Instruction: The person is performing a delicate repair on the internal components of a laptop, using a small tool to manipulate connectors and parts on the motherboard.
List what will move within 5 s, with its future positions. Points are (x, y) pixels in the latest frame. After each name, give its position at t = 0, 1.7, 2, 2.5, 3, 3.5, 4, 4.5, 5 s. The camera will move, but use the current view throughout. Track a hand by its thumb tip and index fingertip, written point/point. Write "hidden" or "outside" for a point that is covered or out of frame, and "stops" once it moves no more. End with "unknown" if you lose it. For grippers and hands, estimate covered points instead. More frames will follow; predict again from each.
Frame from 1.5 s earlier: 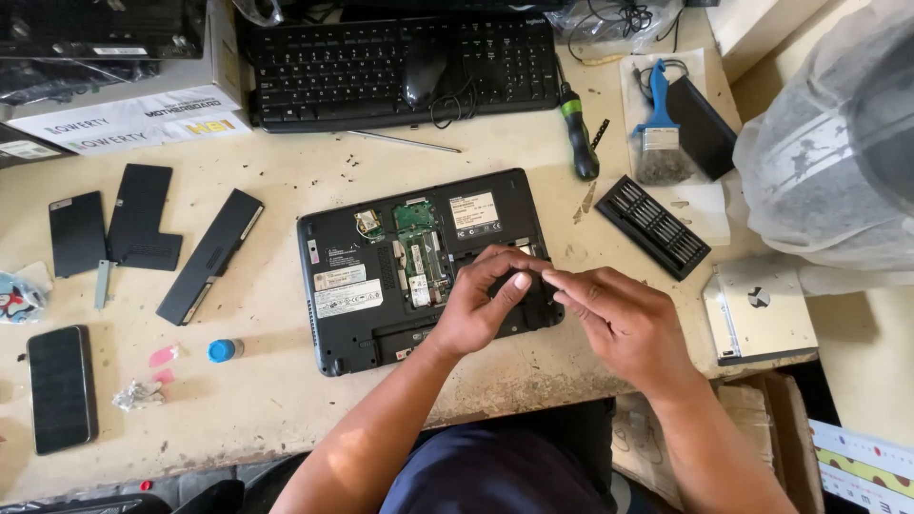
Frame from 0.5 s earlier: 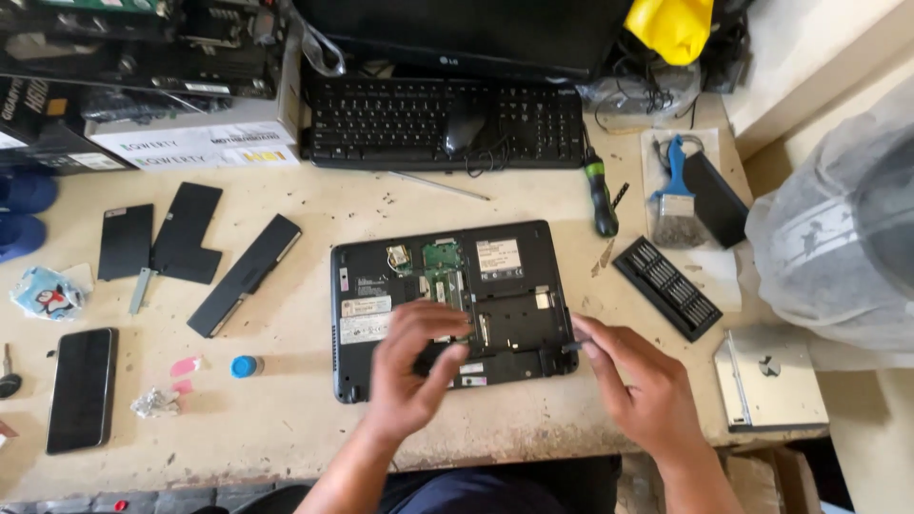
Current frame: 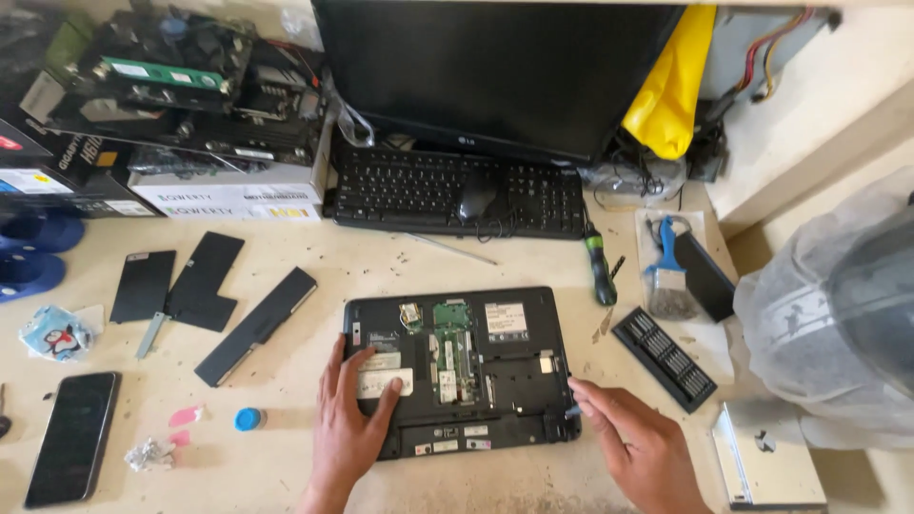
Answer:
silver precision screwdriver: (574, 411) (578, 408) (581, 410) (576, 400) (569, 388) (597, 299) (588, 300) stops
left hand: (397, 383)/(377, 352) (396, 369)/(386, 344) (392, 381)/(382, 353) (390, 383)/(381, 357) (392, 387)/(382, 360) (434, 418)/(421, 384) (364, 274)/(364, 264) (394, 236)/(391, 237) (385, 251)/(389, 248)
right hand: (589, 413)/(574, 381) (593, 398)/(580, 362) (586, 419)/(596, 416) (601, 408)/(585, 422) (573, 396)/(560, 381) (597, 310)/(595, 289) (593, 314)/(589, 294) stops

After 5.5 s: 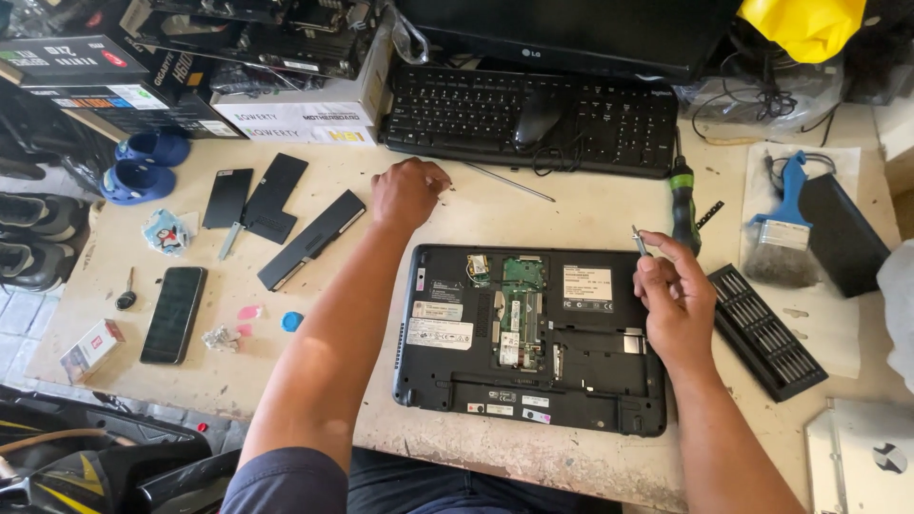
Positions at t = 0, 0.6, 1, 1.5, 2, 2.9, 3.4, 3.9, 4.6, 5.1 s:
silver precision screwdriver: (641, 246) (633, 254) (526, 289) (516, 300) (517, 301) (560, 300) (588, 278) (604, 259) (557, 337) (586, 335)
tiny black screw: hidden hidden hidden (490, 300) (490, 300) (493, 304) (530, 271) (552, 240) (497, 335) (491, 340)
left hand: (437, 184)/(445, 183) (447, 289)/(453, 272) (479, 296)/(476, 283) (486, 304)/(481, 294) (486, 303)/(481, 297) (493, 325)/(484, 287) (437, 417)/(407, 320) (442, 396)/(399, 311) (422, 391)/(412, 322) (463, 287)/(430, 261)
right hand: (645, 259)/(641, 234) (633, 265)/(629, 241) (515, 285)/(498, 269) (530, 308)/(516, 300) (525, 308)/(509, 301) (545, 307)/(558, 277) (578, 285)/(593, 265) (609, 260)/(627, 251) (567, 337)/(575, 316) (596, 336)/(610, 307)

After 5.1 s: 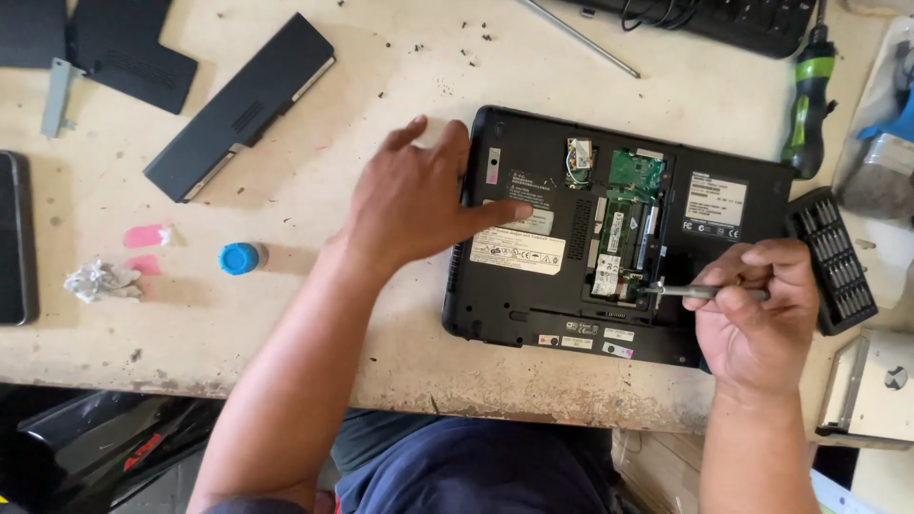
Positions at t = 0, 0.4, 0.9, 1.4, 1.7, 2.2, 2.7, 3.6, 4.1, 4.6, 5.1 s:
silver precision screwdriver: (704, 291) (691, 285) (638, 298) (624, 351) (573, 354) (521, 349) (526, 352) (530, 363) (543, 359) (563, 367) (559, 361)
tiny black screw: (574, 293) (562, 295) (548, 297) (533, 332) (521, 340) hidden hidden hidden hidden hidden hidden
left hand: (531, 215)/(459, 162) (498, 194)/(450, 171) (500, 191)/(451, 177) (500, 185)/(453, 178) (500, 186)/(451, 180) (502, 190)/(457, 183) (501, 189)/(457, 181) (543, 382)/(561, 382) (514, 200)/(528, 206) (447, 101)/(460, 115) (446, 103)/(458, 116)
right hand: (722, 295)/(750, 260) (710, 288)/(734, 261) (641, 297)/(661, 278) (612, 356)/(627, 332) (585, 375)/(582, 354) (585, 389)/(536, 368) (573, 372)/(571, 392) (560, 394)/(541, 366) (590, 380)/(560, 368) (545, 422)/(552, 399) (546, 392)/(563, 373)

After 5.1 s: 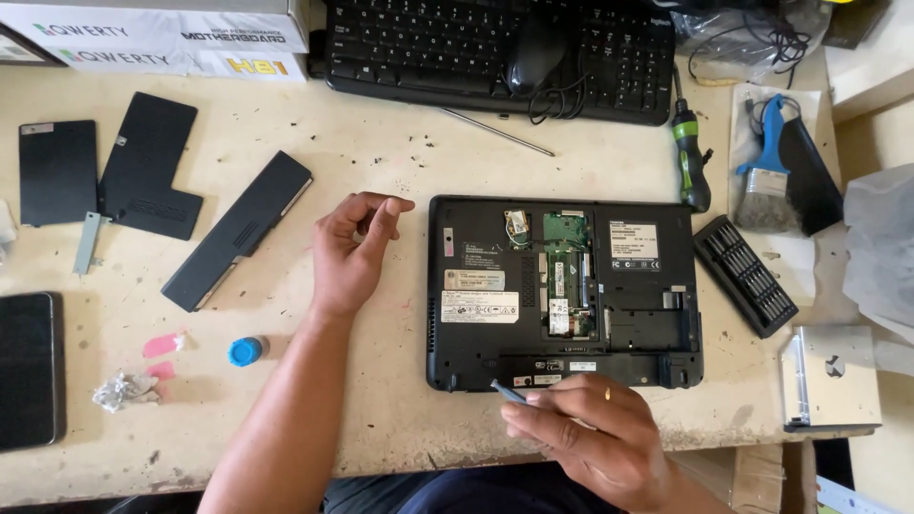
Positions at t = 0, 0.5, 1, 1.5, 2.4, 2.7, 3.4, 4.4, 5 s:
silver precision screwdriver: (511, 395) (501, 397) (498, 403) (497, 406) (501, 406) (508, 405) (497, 408) (503, 406) (494, 409)
left hand: (394, 204)/(408, 210) (394, 208)/(410, 213) (398, 212)/(413, 215) (397, 210)/(412, 215) (399, 212)/(415, 220) (399, 214)/(415, 219) (403, 213)/(413, 228) (405, 215)/(418, 223) (373, 203)/(394, 205)
right hand: (508, 425)/(513, 404) (507, 428)/(507, 401) (515, 425)/(511, 398) (510, 426)/(507, 413) (506, 419)/(509, 398) (533, 418)/(514, 386) (507, 422)/(503, 411) (514, 421)/(510, 414) (500, 428)/(498, 419)

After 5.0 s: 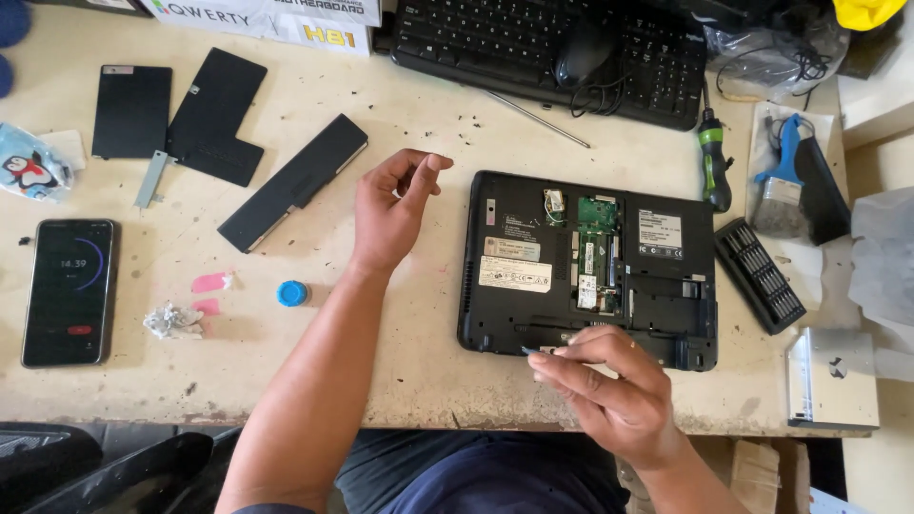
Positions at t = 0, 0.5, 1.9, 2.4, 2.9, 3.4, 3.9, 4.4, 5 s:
silver precision screwdriver: (534, 353) (533, 354) (532, 352) (534, 352) (537, 355) (537, 356) (537, 354) (559, 329) (586, 298)
right hand: (536, 375)/(542, 357) (539, 385)/(545, 353) (564, 379)/(552, 359) (558, 378)/(540, 345) (557, 368)/(546, 359) (550, 369)/(547, 355) (582, 376)/(546, 344) (542, 365)/(537, 387) (604, 310)/(572, 271)

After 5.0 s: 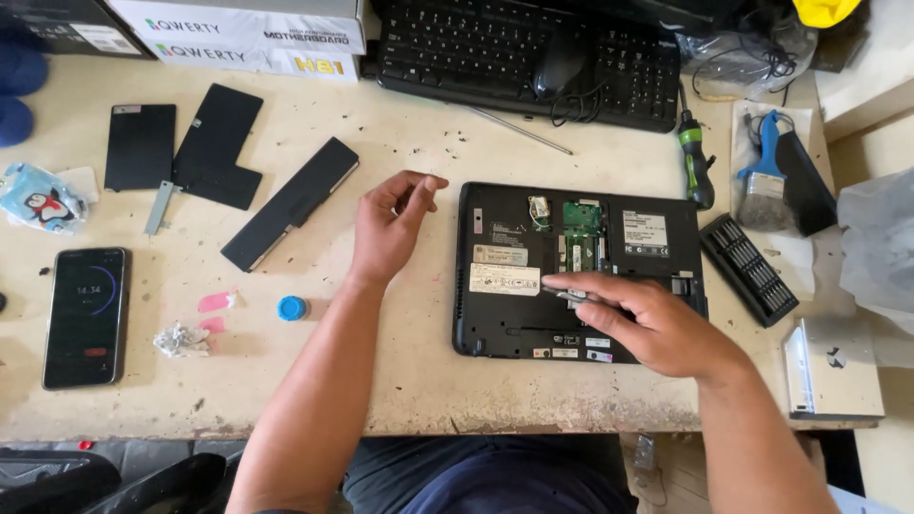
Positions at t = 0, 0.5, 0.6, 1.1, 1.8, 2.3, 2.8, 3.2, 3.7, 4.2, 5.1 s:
silver precision screwdriver: (571, 296) (706, 197) (699, 195) (615, 156) (624, 151) (627, 151) (628, 151) (628, 150) (623, 145) (621, 139) (622, 135)
left hand: (432, 179)/(444, 185) (468, 212)/(471, 188) (475, 219)/(475, 188) (407, 168)/(411, 168) (380, 163)/(360, 137) (376, 157)/(358, 131) (381, 173)/(384, 170) (387, 180)/(383, 190) (399, 168)/(391, 168) (433, 136)/(434, 127) (339, 125)/(337, 124)
right hand: (588, 306)/(556, 270) (703, 212)/(713, 171) (698, 210)/(708, 169) (618, 168)/(610, 135) (626, 170)/(623, 137) (628, 170)/(627, 135) (629, 169)/(628, 134) (628, 167)/(628, 133) (623, 163)/(621, 128) (623, 156)/(621, 121) (628, 150)/(623, 118)

